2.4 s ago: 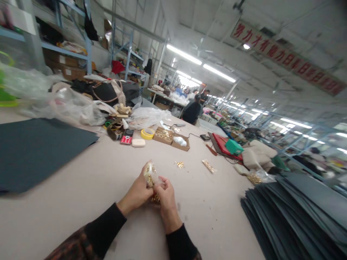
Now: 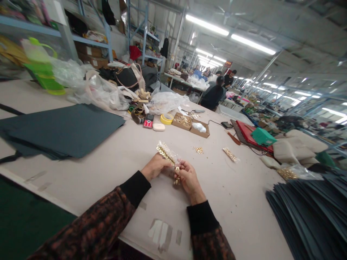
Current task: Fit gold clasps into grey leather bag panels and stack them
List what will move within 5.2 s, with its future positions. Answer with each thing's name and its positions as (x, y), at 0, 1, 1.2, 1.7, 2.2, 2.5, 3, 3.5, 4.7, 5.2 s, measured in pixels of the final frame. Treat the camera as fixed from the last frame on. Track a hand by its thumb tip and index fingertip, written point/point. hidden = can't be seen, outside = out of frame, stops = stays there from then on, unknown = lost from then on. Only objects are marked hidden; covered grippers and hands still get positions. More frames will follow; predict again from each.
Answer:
clear bag of gold clasps: (168, 154) (169, 158) (174, 155) (185, 155) (186, 153) (189, 154) (189, 153) (190, 153) stops
left hand: (173, 166)/(175, 157) (176, 156)/(176, 154) (177, 159)/(177, 150) (183, 163)/(181, 163) (183, 163)/(179, 170) (182, 162)/(180, 169) (182, 161)/(180, 168) (182, 161)/(181, 169) (185, 167)/(184, 172) (184, 164)/(182, 172)
right hand: (176, 171)/(178, 162) (167, 169)/(176, 154) (174, 164)/(174, 156) (185, 159)/(185, 158) (185, 159)/(186, 156) (189, 158)/(188, 159) (189, 158)/(189, 156) (189, 159)/(190, 156) (195, 161)/(192, 156) (192, 161)/(190, 158)

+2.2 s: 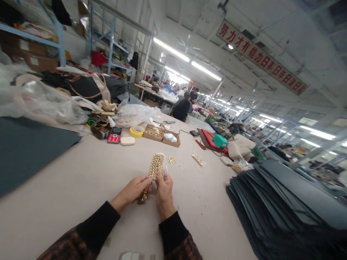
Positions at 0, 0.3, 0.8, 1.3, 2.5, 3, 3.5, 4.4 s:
clear bag of gold clasps: (157, 166) (161, 167) (160, 165) (162, 166) (163, 166) (163, 166) (169, 166) (163, 146)
bunch of gold clasps: (144, 196) (145, 192) hidden hidden hidden hidden (138, 184) (138, 177)
left hand: (155, 178)/(151, 186) (153, 176)/(152, 184) (153, 175)/(151, 183) (153, 175)/(153, 183) (155, 181)/(155, 186) (155, 178)/(153, 187) (143, 168)/(146, 168) (138, 168)/(141, 165)
right hand: (157, 172)/(157, 168) (161, 171)/(160, 172) (160, 171)/(161, 169) (160, 172)/(161, 168) (165, 173)/(163, 168) (163, 173)/(161, 170) (169, 170)/(169, 170) (161, 149)/(164, 148)

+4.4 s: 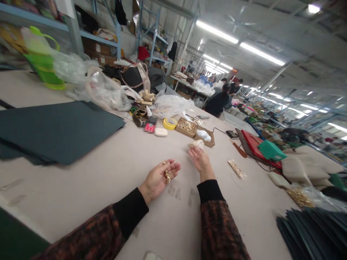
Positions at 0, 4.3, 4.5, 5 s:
clear bag of gold clasps: (196, 145) (180, 138) stops
stack of grey leather panels: (61, 131) (83, 154) (83, 157) (82, 168)
left hand: (169, 165)/(172, 163) (82, 124)/(76, 121) unknown

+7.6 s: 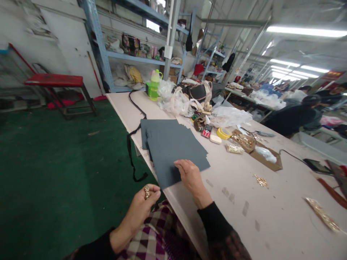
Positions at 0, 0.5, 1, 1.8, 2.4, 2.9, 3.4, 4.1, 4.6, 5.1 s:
bunch of gold clasps: (147, 192) (159, 200) (170, 198) (186, 195) (202, 225) (204, 225) (206, 225) (208, 229) (208, 229) (210, 232)
grey leather panel: (176, 155) (191, 206) (200, 202) (209, 200) (230, 214) (232, 215) (234, 216) (233, 216) (231, 214) (228, 211)
small gold clasp: (203, 220) (199, 222) (195, 202) hidden hidden hidden hidden (214, 207) stops
left hand: (163, 190)/(160, 191) (176, 202)/(177, 196) (187, 204)/(185, 202) (201, 205)/(199, 195) (191, 217)/(215, 213) unknown
right hand: (179, 166)/(175, 166) (202, 220)/(198, 224) (194, 198)/(193, 199) (202, 195)/(208, 193) (267, 182)/(261, 179) (257, 173)/(255, 172) (281, 196)/(274, 192) (216, 210)/(213, 211) (215, 208)/(213, 211) (213, 207)/(216, 209)

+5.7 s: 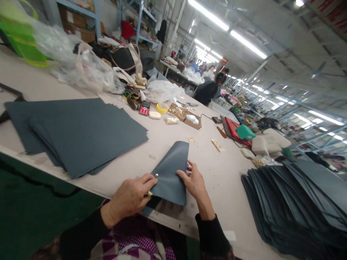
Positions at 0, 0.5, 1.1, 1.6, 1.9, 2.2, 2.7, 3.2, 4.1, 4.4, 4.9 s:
bunch of gold clasps: (149, 194) (149, 195) (99, 202) (44, 209) (52, 213) (84, 206) (119, 198) (146, 192) (147, 194) (148, 193) (148, 197)
grey leather panel: (171, 177) (231, 190) (226, 191) stops
grey leather panel: (91, 137) (91, 137) (91, 137) (92, 138) (109, 170) (115, 190) (123, 186) (162, 177) (169, 172) (166, 173) (161, 178)
small gold clasp: (157, 175) (228, 191) hidden hidden hidden hidden hidden (237, 211) stops
small gold clasp: hidden hidden (121, 205) (119, 195) (118, 190) (117, 186) (109, 185) hidden hidden hidden (142, 175)
left hand: (147, 192)/(157, 183) (154, 195)/(159, 189) (133, 199)/(136, 203) (67, 195)/(75, 192) (75, 199)/(81, 195) (102, 201)/(110, 191) (107, 194)/(115, 189) (133, 195)/(151, 177) (136, 195)/(154, 179) (140, 196)/(155, 180) (145, 197)/(151, 187)
right hand: (178, 171)/(186, 161) (249, 188)/(252, 180) (136, 200)/(128, 204) (98, 144)/(97, 147) (127, 174)/(125, 181) (131, 184)/(130, 186) (119, 185)/(122, 185) unknown

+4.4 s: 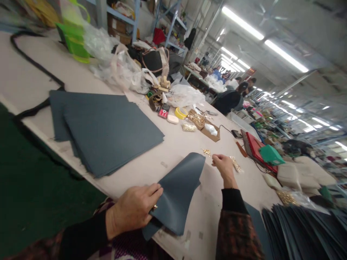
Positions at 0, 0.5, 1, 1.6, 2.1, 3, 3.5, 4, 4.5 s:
bunch of gold clasps: (155, 207) (154, 212) (154, 212) (149, 208) (176, 230) hidden hidden (75, 209) (75, 219)
grey leather panel: (179, 191) (173, 196) (172, 194) (179, 200) (240, 227) outside stops
grey leather panel: (114, 132) (114, 132) (114, 132) (114, 132) (114, 132) (114, 132) (114, 132) (115, 137) (146, 186)
small gold clasp: hidden (154, 189) (153, 186) (166, 192) (226, 220) outside hidden hidden hidden
left hand: (146, 209)/(163, 193) (151, 210)/(158, 201) (150, 210)/(157, 202) (147, 201)/(160, 195) (182, 236)/(185, 232) (152, 223)/(155, 223) (139, 209)/(144, 207) (96, 200)/(101, 197) (102, 207)/(98, 201)
right hand: (211, 156)/(209, 159) (162, 186)/(159, 191) (162, 187)/(159, 191) (168, 183)/(173, 178) (249, 219)/(252, 202) (164, 227)/(156, 222) (145, 202)/(137, 200) (120, 156)/(116, 158) (143, 184)/(143, 184)

